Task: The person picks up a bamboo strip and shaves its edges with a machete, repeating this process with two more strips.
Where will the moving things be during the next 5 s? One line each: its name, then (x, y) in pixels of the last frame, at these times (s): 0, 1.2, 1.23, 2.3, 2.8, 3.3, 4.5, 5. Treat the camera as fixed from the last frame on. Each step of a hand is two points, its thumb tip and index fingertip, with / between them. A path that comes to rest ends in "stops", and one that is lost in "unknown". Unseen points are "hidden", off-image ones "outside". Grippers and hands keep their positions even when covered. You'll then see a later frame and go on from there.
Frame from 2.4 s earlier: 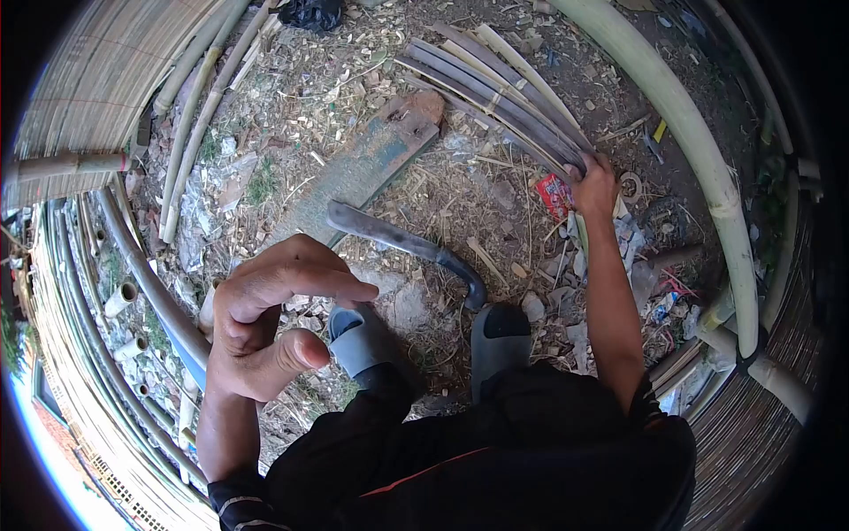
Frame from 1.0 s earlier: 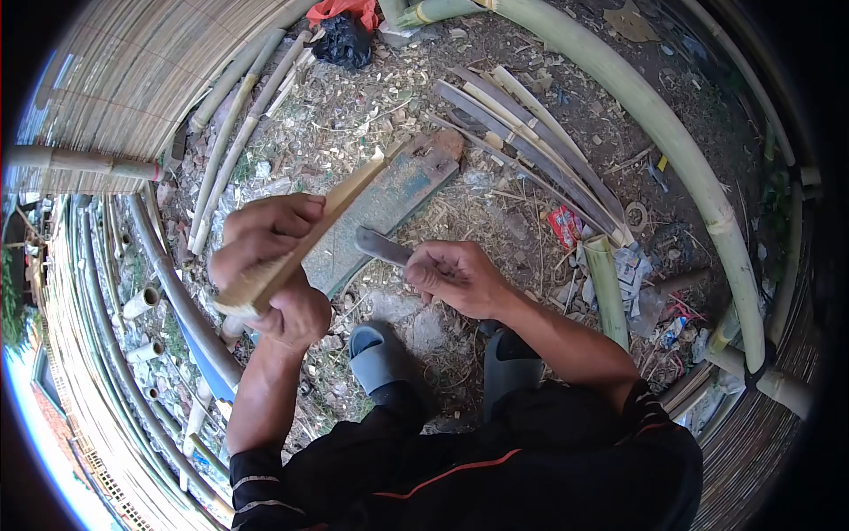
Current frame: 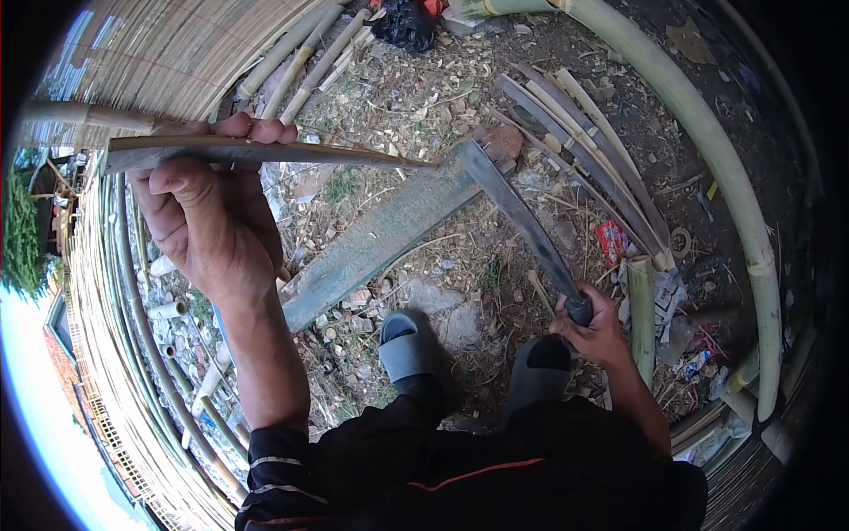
machete with black handle: (533, 236) (384, 193) (382, 187) (444, 186) (489, 195) (441, 188) (482, 205) (446, 228)
split bamboo strip: (285, 153) (280, 192) (283, 197) (343, 210) (331, 197) (378, 221) (359, 214) (352, 233)
left hand: (158, 200)/(192, 126) (150, 260)/(162, 211) (154, 265)/(167, 215) (181, 311)/(198, 253) (125, 309)/(141, 211) (146, 327)/(229, 369) (103, 300)/(164, 317) (124, 319)/(183, 348)
right hand: (550, 323)/(564, 303) (462, 287)/(487, 264) (450, 287)/(476, 265) (463, 252)/(473, 251) (497, 241)/(511, 245) (456, 261)/(469, 246) (504, 261)/(510, 255) (489, 284)/(496, 274)

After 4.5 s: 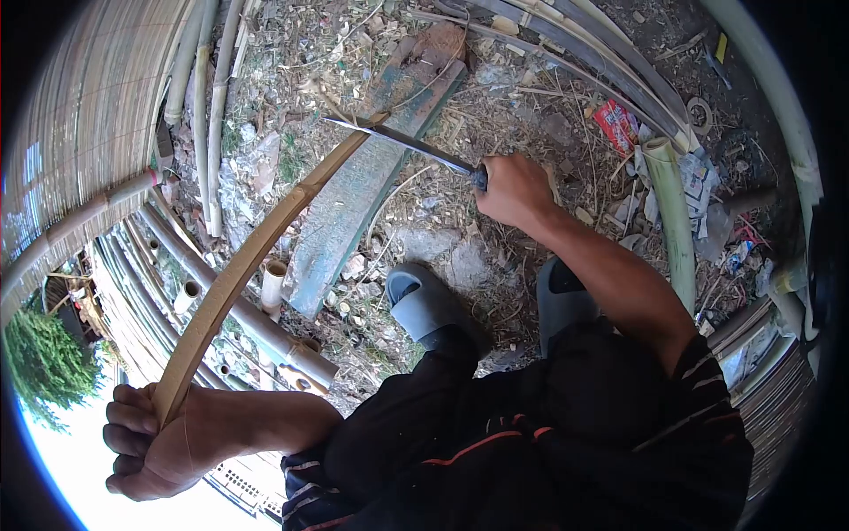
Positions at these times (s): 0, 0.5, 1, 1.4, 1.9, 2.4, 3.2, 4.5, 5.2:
machete with black handle: (418, 146) (382, 208) (317, 344) (369, 179) (404, 152) (399, 132) (360, 241) (360, 208) (295, 285)
split bamboo strip: (259, 243) (258, 272) (297, 296) (294, 298) (290, 289) (259, 277) (279, 281) (270, 257) (247, 245)
left hand: (107, 475)/(141, 461) (122, 482)/(165, 473) outside/(238, 516) outside outside/(234, 513) (154, 530)/(165, 510) (164, 501)/(205, 496) (149, 474)/(178, 470) (131, 495)/(141, 443)
right hand: (485, 190)/(492, 178) (468, 232)/(475, 216) (404, 306)/(418, 288) (457, 220)/(462, 211) (469, 199)/(483, 193) (453, 190)/(486, 185) (455, 239)/(473, 234) (441, 237)/(455, 227) (396, 283)/(413, 268)

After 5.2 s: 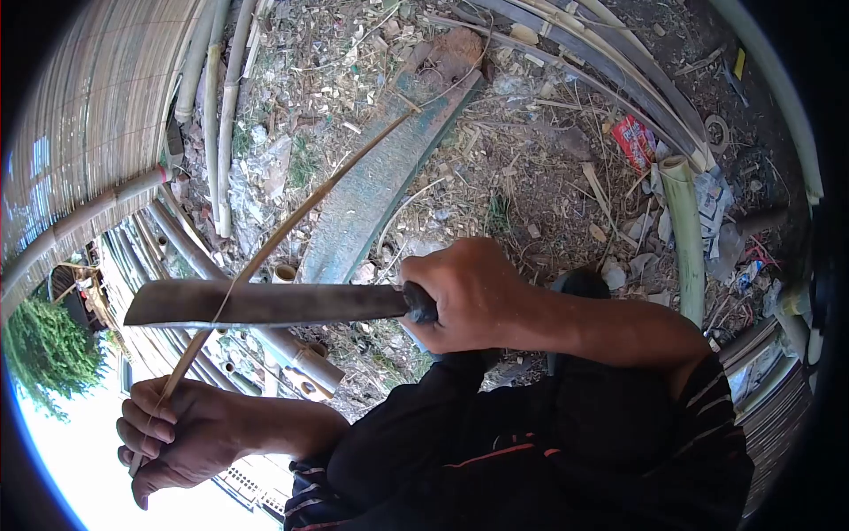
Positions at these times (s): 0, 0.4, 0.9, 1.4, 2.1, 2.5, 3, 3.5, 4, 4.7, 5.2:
machete with black handle: (305, 304) (361, 204) (458, 129) (477, 140) (472, 144) (447, 127) (268, 341) (400, 165) (449, 151) (360, 241) (439, 161)
split bamboo strip: (256, 262) (264, 247) (274, 229) (340, 203) (192, 276) (168, 329) (248, 339) (273, 301) (265, 299) (304, 303) (289, 306)
left hand: (139, 506)/(149, 457) (128, 478)/(152, 441) (152, 384)/(167, 349) (300, 259)/(282, 252) (146, 266)/(139, 239) (102, 454)/(64, 398) outside outside/(186, 522) (149, 528)/(166, 520) outside outside
right hand: (408, 305)/(426, 291) (432, 240)/(451, 241) (497, 188)/(520, 199) (501, 197)/(527, 206) (499, 205)/(526, 219) (510, 182)/(521, 210) (368, 387)/(428, 355) (440, 203)/(482, 218) (482, 179)/(518, 201) (431, 290)/(484, 287) (478, 194)/(517, 214)

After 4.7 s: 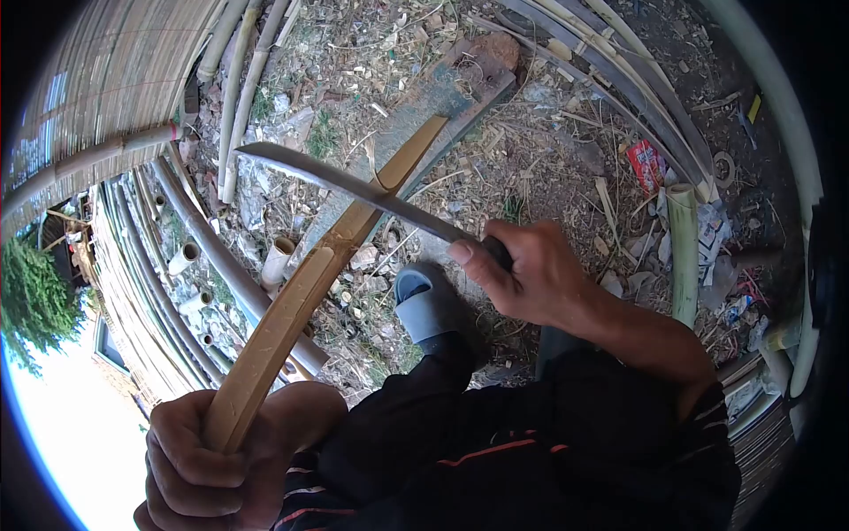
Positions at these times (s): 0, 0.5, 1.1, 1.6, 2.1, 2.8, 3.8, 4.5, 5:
machete with black handle: (391, 204) (467, 150) (327, 377) (353, 292) (428, 167) (487, 148) (441, 164) (322, 310) (403, 194)
split bamboo strip: (329, 255) (312, 249) (341, 278) (334, 277) (326, 265) (302, 273) (311, 260) (301, 260) (292, 247)
left hand: (169, 510)/(219, 512) (141, 522)/(200, 518) outside outside outside/(232, 525) outside/(175, 530) (149, 513)/(203, 508) (142, 497)/(194, 501) (126, 462)/(172, 470)
right hand: (457, 261)/(505, 268) (501, 186)/(533, 212) (435, 367)/(491, 334) (447, 326)/(501, 307) (479, 214)/(515, 234) (518, 177)/(548, 210) (481, 230)/(521, 237) (408, 333)/(461, 305) (465, 217)/(500, 240)

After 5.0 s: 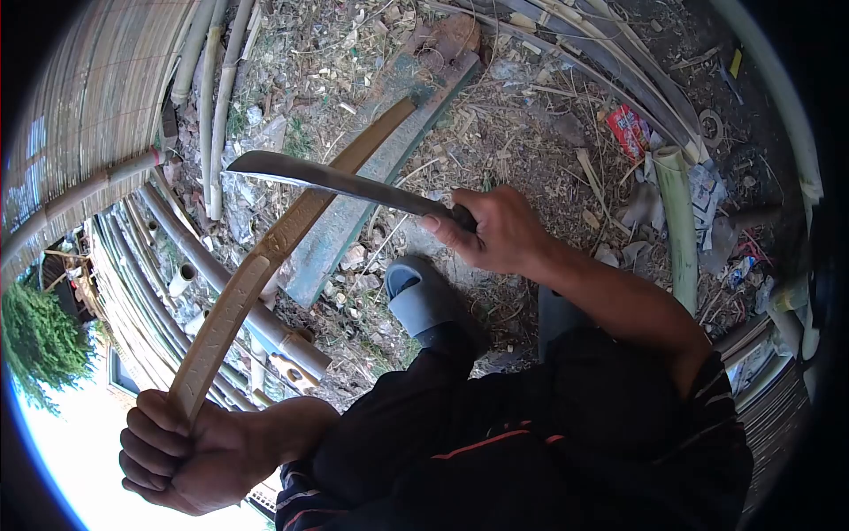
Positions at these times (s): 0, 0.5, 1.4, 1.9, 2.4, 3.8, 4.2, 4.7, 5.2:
machete with black handle: (371, 191) (443, 130) (478, 160) (478, 160) (478, 160) (492, 146) (249, 328) (293, 265) (328, 196)
split bamboo strip: (265, 259) (264, 248) (679, 151) (748, 196) (721, 197) stops
split bamboo strip: hidden hidden hidden hidden (617, 31) (182, 293) (218, 296) (262, 283) (270, 280)
left hand: (129, 477)/(172, 482) (120, 469)/(166, 477) (149, 234)/(193, 179) (176, 232)/(211, 192) (186, 221)/(215, 182) (112, 510)/(86, 438) (129, 512)/(162, 484) (155, 514)/(198, 489) (175, 510)/(220, 493)
right hand: (435, 207)/(477, 226) (470, 166)/(508, 193) (667, 281)/(657, 283) (727, 207)/(711, 213) (681, 124)/(683, 108) (518, 205)/(539, 212) (340, 348)/(397, 304) (364, 303)/(426, 279) (374, 245)/(438, 245)

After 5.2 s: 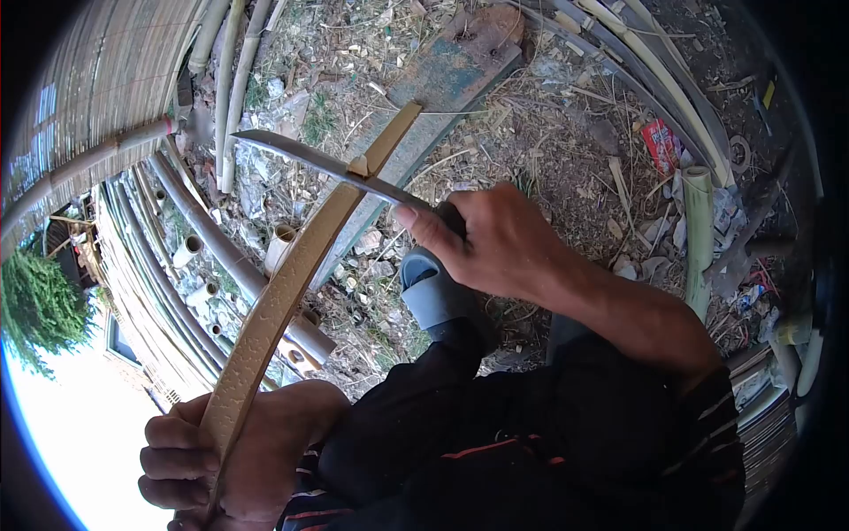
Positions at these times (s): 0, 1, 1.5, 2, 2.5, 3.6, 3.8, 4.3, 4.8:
machete with black handle: (361, 181) (428, 139) (406, 183) (430, 130) (351, 268) (359, 152) (346, 197) (429, 132) (486, 133)
split bamboo strip: (295, 272) (305, 250) (298, 261) (290, 275) (297, 262) (271, 218) (267, 220) (259, 221) (337, 198)
left hand: (186, 529)/(231, 506) outside/(204, 502) outside/(199, 507) outside (184, 521)/(212, 503) (114, 466)/(140, 447) (107, 452)/(134, 437) (109, 448)/(135, 423) (272, 308)/(286, 314)
right hand: (410, 239)/(474, 244) (453, 203)/(499, 208) (470, 218)/(499, 222) (486, 176)/(519, 226) (450, 294)/(505, 283) (406, 196)/(455, 235) (416, 212)/(461, 237) (466, 179)/(502, 201) (519, 154)/(543, 200)

